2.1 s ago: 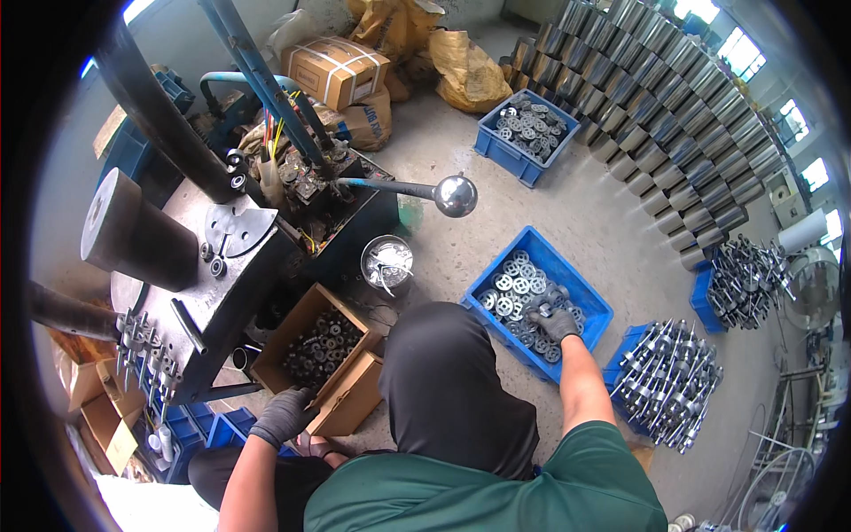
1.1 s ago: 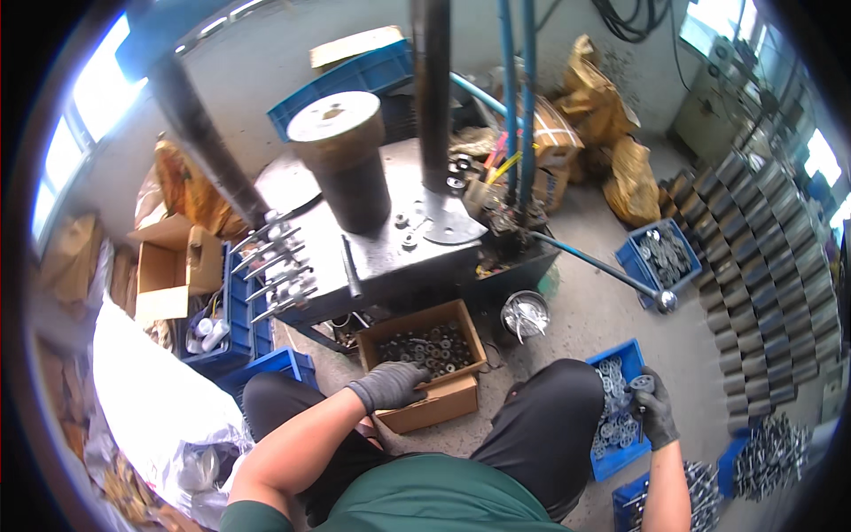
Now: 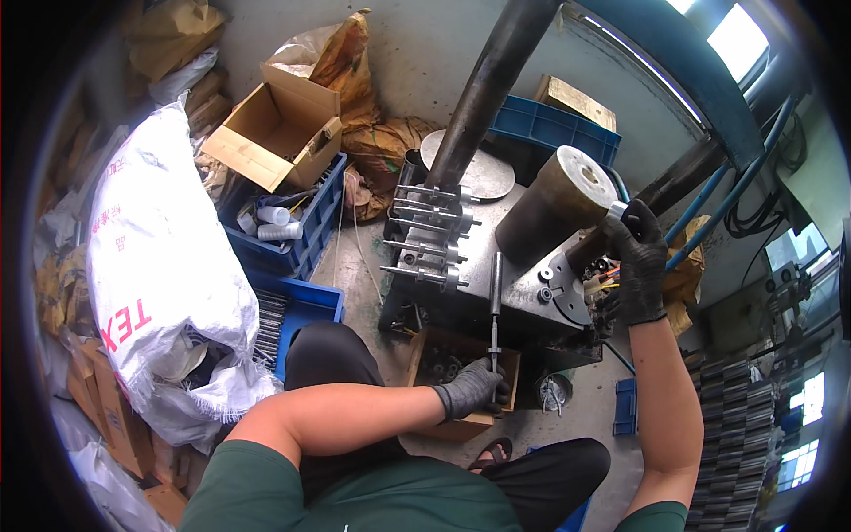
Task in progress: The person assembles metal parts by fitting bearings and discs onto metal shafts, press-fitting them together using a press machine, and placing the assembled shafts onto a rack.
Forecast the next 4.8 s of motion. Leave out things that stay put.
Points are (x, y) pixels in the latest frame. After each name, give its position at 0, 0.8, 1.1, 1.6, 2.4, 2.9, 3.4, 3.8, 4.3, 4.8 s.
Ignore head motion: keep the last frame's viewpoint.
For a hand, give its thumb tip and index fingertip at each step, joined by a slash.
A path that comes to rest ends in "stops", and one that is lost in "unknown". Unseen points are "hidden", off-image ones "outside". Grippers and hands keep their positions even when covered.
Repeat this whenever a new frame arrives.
press lever with ball knob: (620, 358) (620, 358) (620, 358) (635, 384) (646, 329) (645, 340) (623, 374) (619, 381) (613, 394) (614, 396)
dark metal sleeve tube: (496, 282) (501, 283) (503, 285) (549, 247) (575, 62) (626, 90) (620, 85) (626, 94) stops
metal shaft with bearing: (493, 346) (503, 344) (500, 344) (520, 314) (580, 137) (589, 149) (589, 148) (595, 148) stops
perforated metal disc: (617, 211) (593, 168) (602, 179) stops
left hand: (504, 378)/(506, 374) (508, 341)/(505, 330) (505, 340)/(502, 321) (524, 315)/(533, 282) (588, 127)/(589, 113) (604, 137)/(607, 126) (602, 137)/(605, 124) (605, 147)/(599, 142) stops
right hand: (613, 221)/(627, 204) (588, 172)/(598, 169) (633, 231)/(639, 239) (664, 411)/(667, 399) (715, 299)/(715, 296) (713, 300)/(716, 304) (654, 406)/(665, 382) (645, 432)/(642, 413) (622, 448)/(625, 450) (629, 449)/(628, 442)

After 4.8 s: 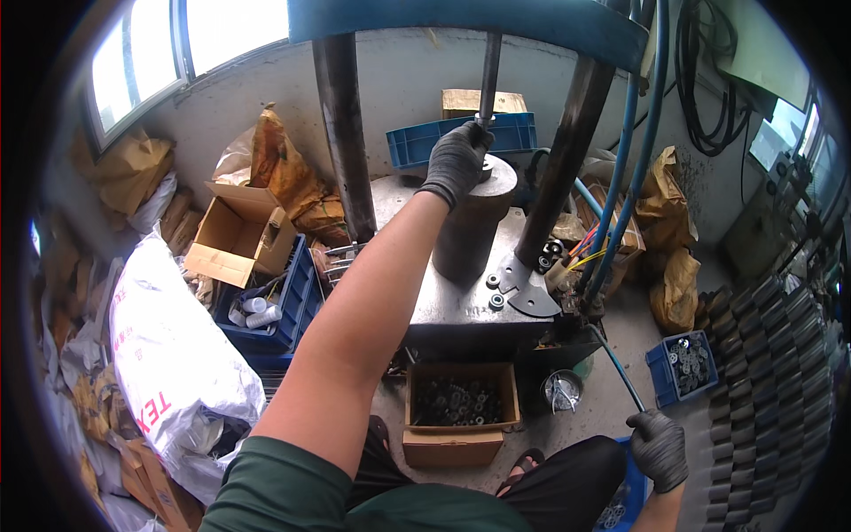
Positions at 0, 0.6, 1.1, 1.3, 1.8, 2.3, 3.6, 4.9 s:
press lever with ball knob: (622, 375) (658, 308) (625, 379) (628, 376) (627, 380) (623, 365) (636, 356) (629, 351)
dark metal sleeve tube: (489, 77) (494, 79) (491, 79) (492, 78) (493, 83) (491, 88) (490, 91) (473, 312)
metal shaft with bearing: (483, 136) (487, 139) (485, 139) (484, 139) (484, 149) (483, 153) (484, 154) (472, 380)
perforated metal disc: (484, 170) (484, 170) (484, 170) (484, 170) (484, 170) (484, 170) (484, 170) (473, 393)
left hand: (491, 136)/(487, 135) (492, 137)/(487, 134) (492, 139)/(489, 136) (491, 140)/(488, 136) (493, 124)/(488, 132) (490, 128)/(490, 136) (494, 133)/(491, 132) (477, 344)/(486, 360)
right hand: (638, 431)/(634, 424) (696, 242)/(708, 223) (632, 441)/(629, 439) (640, 431)/(636, 421) (635, 439)/(631, 435) (643, 425)/(643, 387) (669, 375)/(672, 370) (656, 366)/(657, 346)

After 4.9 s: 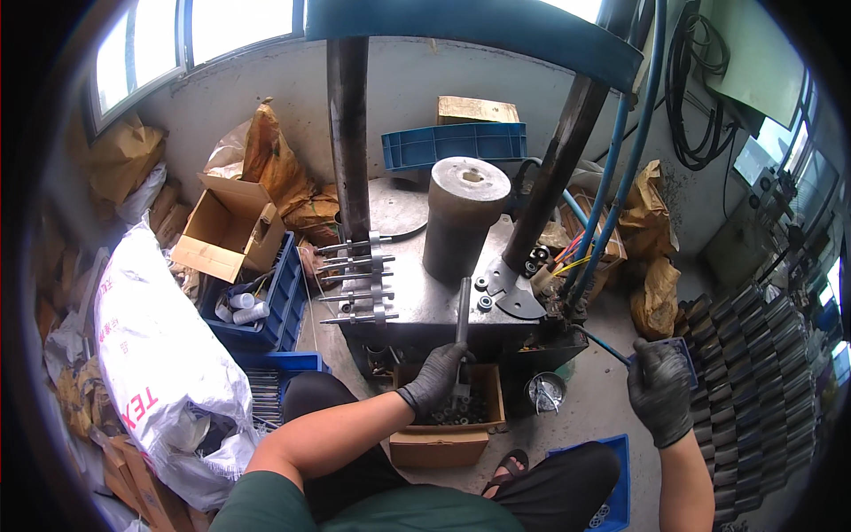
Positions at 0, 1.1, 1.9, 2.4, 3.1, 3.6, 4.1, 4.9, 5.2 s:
press lever with ball knob: (612, 351) (630, 360) stops
metal shaft with bearing: (460, 379) (462, 375) (367, 319) stops
perforated metal disc: (461, 391) hidden (380, 317) stops
metal shaft: hidden hidden hidden hidden hidden hidden (251, 289) (423, 292) (428, 294)
small ring bearing: (481, 283) (481, 283) (481, 283) (481, 283) (481, 283) (481, 283) hidden hidden (457, 325)
left hand: (465, 344)/(473, 360) (465, 375)/(465, 371) (337, 290)/(341, 288) (276, 355)/(278, 355) (285, 431)/(279, 426) (267, 410)/(267, 411) (277, 322)/(276, 295) (428, 318)/(431, 301) (438, 335)/(439, 309)
right hand: (639, 362)/(640, 343) (510, 415)/(508, 401) (508, 415)/(504, 400) (542, 403)/(537, 389) (550, 400)/(548, 395) (501, 346)/(499, 331) (467, 301)/(475, 282) (465, 327)/(465, 318) (458, 330)/(460, 322)

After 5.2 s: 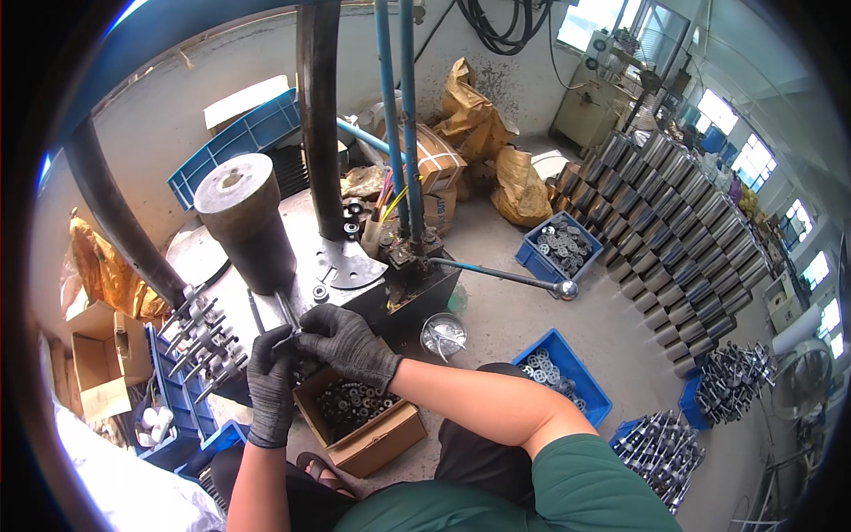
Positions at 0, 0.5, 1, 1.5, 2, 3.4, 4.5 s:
metal shaft: (258, 319) (283, 316) (279, 317) (282, 315) (288, 319) (301, 332) (328, 334)
small ring bearing: (295, 335) (311, 351) (301, 357) (304, 355) (318, 353) hidden (341, 313)
left hand: (289, 353)/(277, 327) (322, 359)/(314, 346) (310, 360)/(302, 351) (313, 362)/(305, 352) (328, 364)/(319, 348) (332, 364)/(334, 361) (332, 370)/(336, 340)
right hand: (301, 339)/(300, 329) (332, 349)/(327, 333) (352, 320)/(338, 303) (361, 309)/(348, 299) (330, 363)/(324, 338) (330, 376)/(311, 352) (357, 294)/(346, 310)

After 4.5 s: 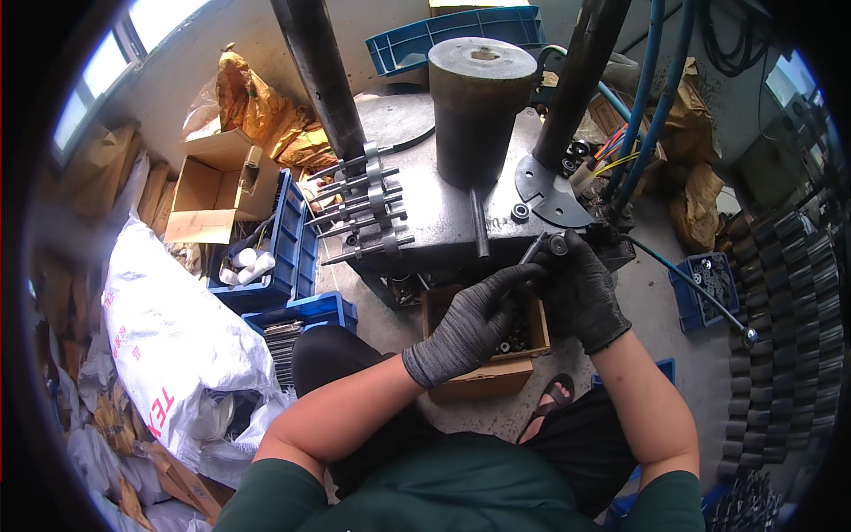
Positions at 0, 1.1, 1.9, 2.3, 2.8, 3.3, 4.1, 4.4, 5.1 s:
metal shaft: (528, 258) (527, 279) (574, 260) (650, 378) hidden hidden hidden hidden hidden
small ring bearing: (558, 245) (542, 257) (577, 252) hidden hidden hidden hidden hidden hidden
left hand: (512, 297)/(533, 269) (521, 319)/(525, 315) (515, 329)/(530, 322) (499, 342)/(512, 333) (475, 354)/(486, 344) (471, 354)/(477, 345) (461, 359)/(465, 350) (465, 357)/(468, 350) (486, 361)/(489, 350)
right hand: (571, 233)/(551, 243) (549, 253)/(531, 247) (592, 239)/(563, 234) (643, 383)/(641, 375) (615, 427)/(615, 426) (620, 417)/(627, 416) (622, 410)/(641, 419) (623, 414)/(647, 419) (654, 386)/(654, 385)

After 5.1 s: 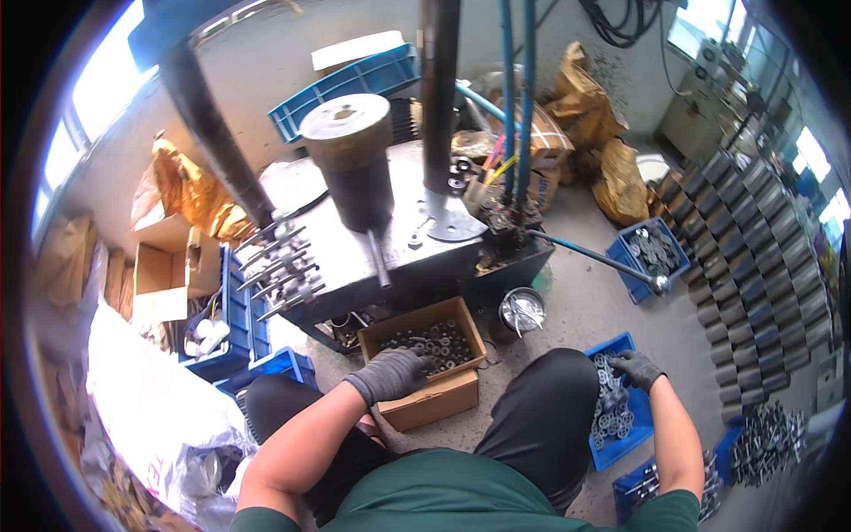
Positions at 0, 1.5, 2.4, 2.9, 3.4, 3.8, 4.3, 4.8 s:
press lever with ball knob: (601, 258) (601, 258) (601, 258) (601, 258) (575, 248) (587, 229) (572, 186) (575, 191)
dark metal sleeve tube: (379, 259) (379, 259) (391, 254) (385, 256) (383, 254) (311, 152) (260, 59) (333, 21)
metal shaft: hidden (420, 311) (435, 296) (433, 299) (423, 309) (360, 211) (321, 94) (344, 92)
small ring bearing: hidden (416, 304) (425, 280) (422, 279) (414, 288) hidden hidden hidden
perforated metal disc: hidden (451, 260) (347, 102) (340, 107) stops
left hand: (424, 380)/(426, 369) (434, 321)/(440, 321) (437, 292)/(427, 278) (436, 295)/(430, 282) (425, 303)/(418, 283) (370, 215)/(354, 176) (319, 83)/(304, 67) (341, 73)/(340, 62)
right hand: (609, 363)/(612, 362) (454, 274)/(457, 251) (357, 106)/(368, 93) (364, 105)/(377, 91) (618, 270)/(616, 262) (626, 180)/(621, 152) (577, 80)/(589, 97) (592, 108)/(593, 113)

